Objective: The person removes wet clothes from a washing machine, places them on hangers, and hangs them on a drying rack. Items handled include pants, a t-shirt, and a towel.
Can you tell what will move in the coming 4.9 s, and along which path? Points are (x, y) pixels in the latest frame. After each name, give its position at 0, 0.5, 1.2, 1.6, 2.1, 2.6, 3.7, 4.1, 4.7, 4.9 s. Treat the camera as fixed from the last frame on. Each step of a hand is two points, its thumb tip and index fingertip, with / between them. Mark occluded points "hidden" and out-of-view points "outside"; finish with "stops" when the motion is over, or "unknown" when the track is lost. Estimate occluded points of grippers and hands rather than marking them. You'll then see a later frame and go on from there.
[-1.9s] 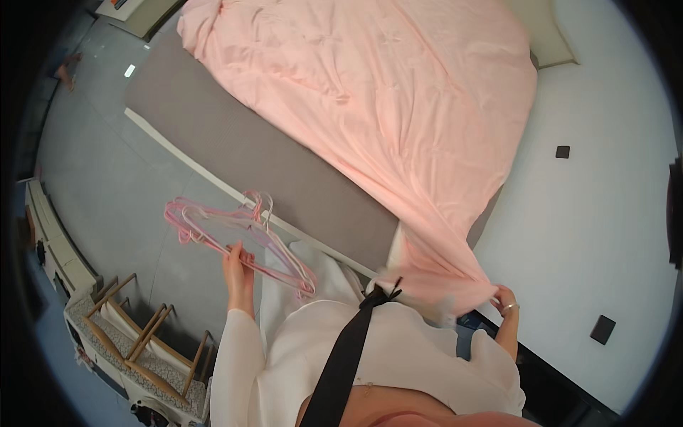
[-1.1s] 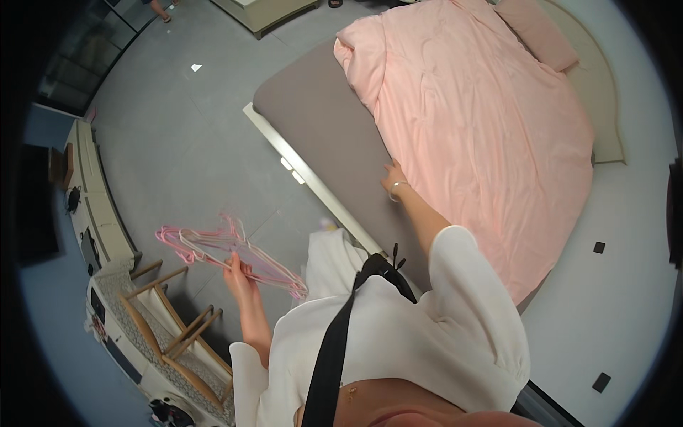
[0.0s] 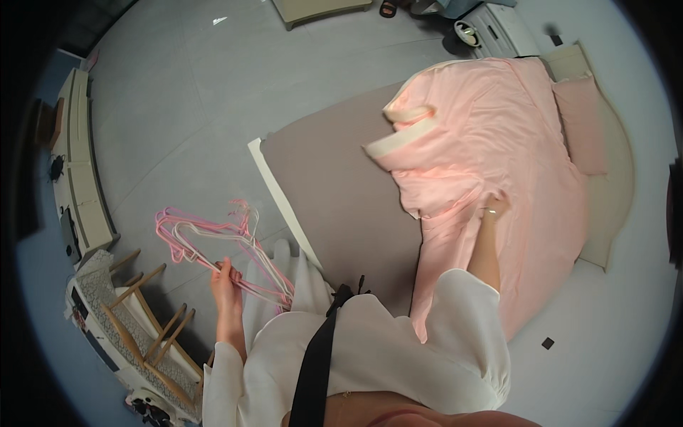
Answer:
bunch of pink and white hangers: (226, 252) (216, 271) (165, 264) (132, 213) (84, 113) outside outside outside outside outside
pink duvet: (496, 187) (486, 176) (488, 176) (486, 156) stops
left hand: (225, 257)/(225, 270) (216, 274)/(218, 286) (163, 267)/(168, 279) (132, 221)/(138, 235) (83, 134)/(85, 145) (124, 12)/(122, 19) outside outside outside outside
right hand: (493, 193)/(500, 188) (394, 199)/(390, 198) (325, 219)/(323, 217) (301, 240)/(305, 233) (224, 163)/(233, 152) outside outside outside outside outside

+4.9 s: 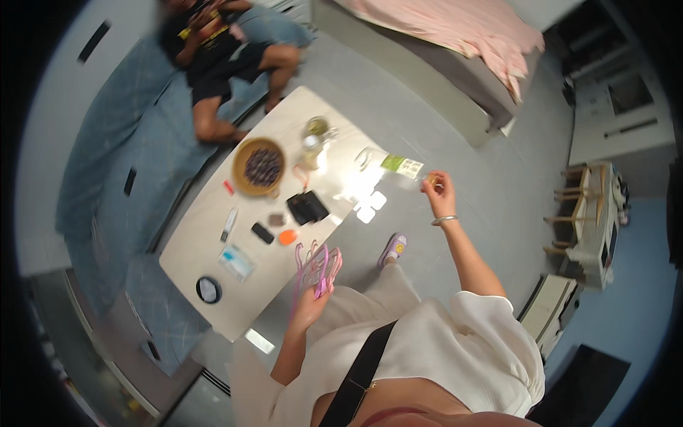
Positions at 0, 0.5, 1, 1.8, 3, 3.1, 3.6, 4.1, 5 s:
bunch of pink and white hangers: (318, 272) (435, 161) (416, 51) (337, 20) outside outside outside outside outside
clear plastic bottle with green label: (393, 168) (486, 116) (455, 40) (337, 3) (301, 22) stops
left hand: (331, 287)/(331, 288) (442, 180)/(435, 188) (425, 60)/(424, 67) (350, 18)/(354, 21) outside outside outside outside outside
right hand: (423, 183)/(430, 174) (509, 127)/(511, 123) (470, 41)/(473, 35) outside outside/(318, 5) outside/(326, 5) outside outside outside

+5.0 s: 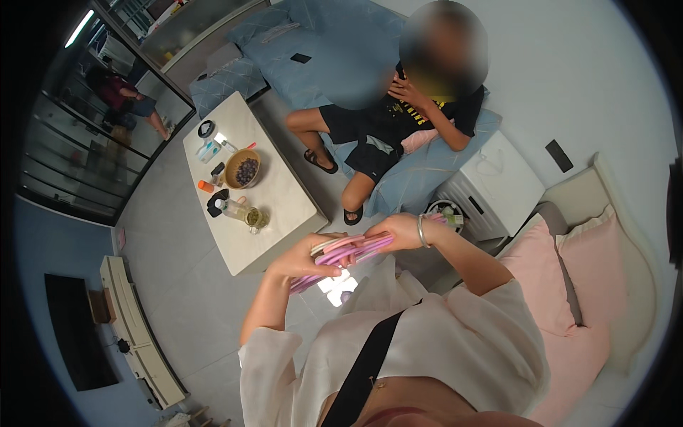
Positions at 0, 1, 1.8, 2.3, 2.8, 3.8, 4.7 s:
bunch of pink and white hangers: (350, 252) (270, 241) (283, 254) (283, 242) (287, 267) (319, 279) (322, 280)
left hand: (344, 276)/(358, 244) (218, 236)/(223, 220) (272, 247)/(214, 240) (273, 248)/(214, 239) (320, 266)/(258, 241) (340, 261)/(332, 242) (353, 263)/(355, 263)
right hand: (381, 251)/(366, 242) (374, 250)/(367, 229) (367, 248)/(359, 220) (367, 250)/(359, 215) (352, 268)/(341, 227) (351, 277)/(345, 266) (353, 282)/(344, 267)

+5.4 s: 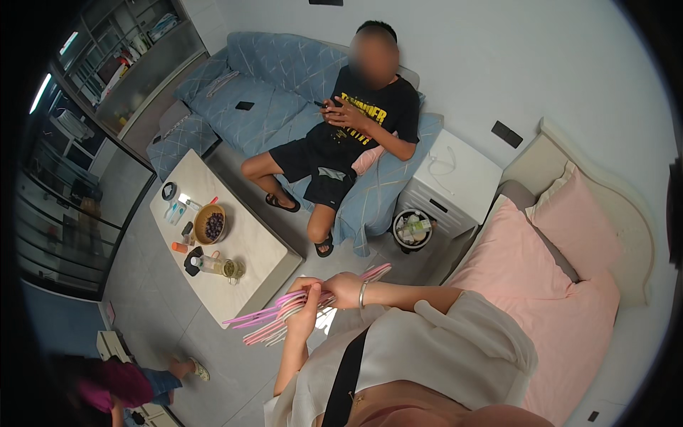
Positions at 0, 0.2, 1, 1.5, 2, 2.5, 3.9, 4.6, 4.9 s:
bunch of pink and white hangers: (299, 305) (299, 304) (299, 306) (313, 294) (335, 294) (337, 292) (344, 302) (340, 299) (338, 302)
left hand: (319, 283)/(321, 283) (319, 285)/(320, 283) (321, 284)/(323, 284) (338, 295)/(305, 259) (284, 321)/(283, 311) (296, 323)/(292, 319) (328, 305)/(320, 304) stops
right hand: (328, 305)/(315, 290) (328, 305)/(315, 290) (329, 305)/(318, 292) (337, 293)/(331, 284) (355, 276)/(357, 277) (354, 269)/(355, 268) (353, 291)/(358, 279) (352, 295)/(354, 284) (351, 295)/(354, 285)

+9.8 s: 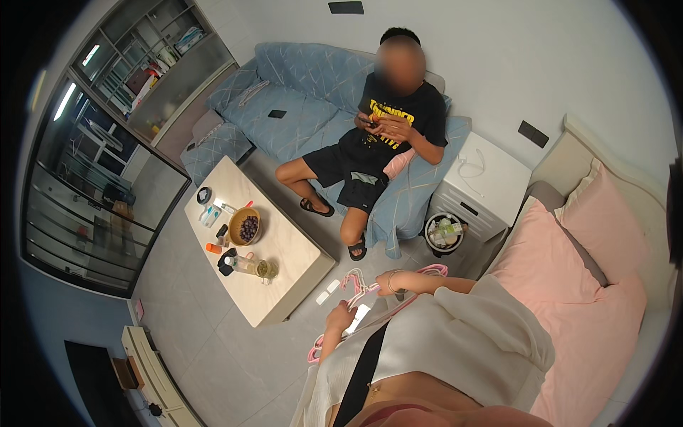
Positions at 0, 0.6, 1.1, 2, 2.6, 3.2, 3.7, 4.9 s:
bunch of pink and white hangers: (367, 300) (368, 299) (369, 297) (370, 296) (370, 296) (368, 283) (317, 309) (156, 361)
left hand: (357, 308)/(346, 307) (357, 307)/(346, 305) (358, 306)/(347, 303) (357, 304)/(347, 304) (358, 303)/(347, 303) (358, 272)/(351, 267) (313, 290)/(303, 289) (141, 359)/(141, 355)

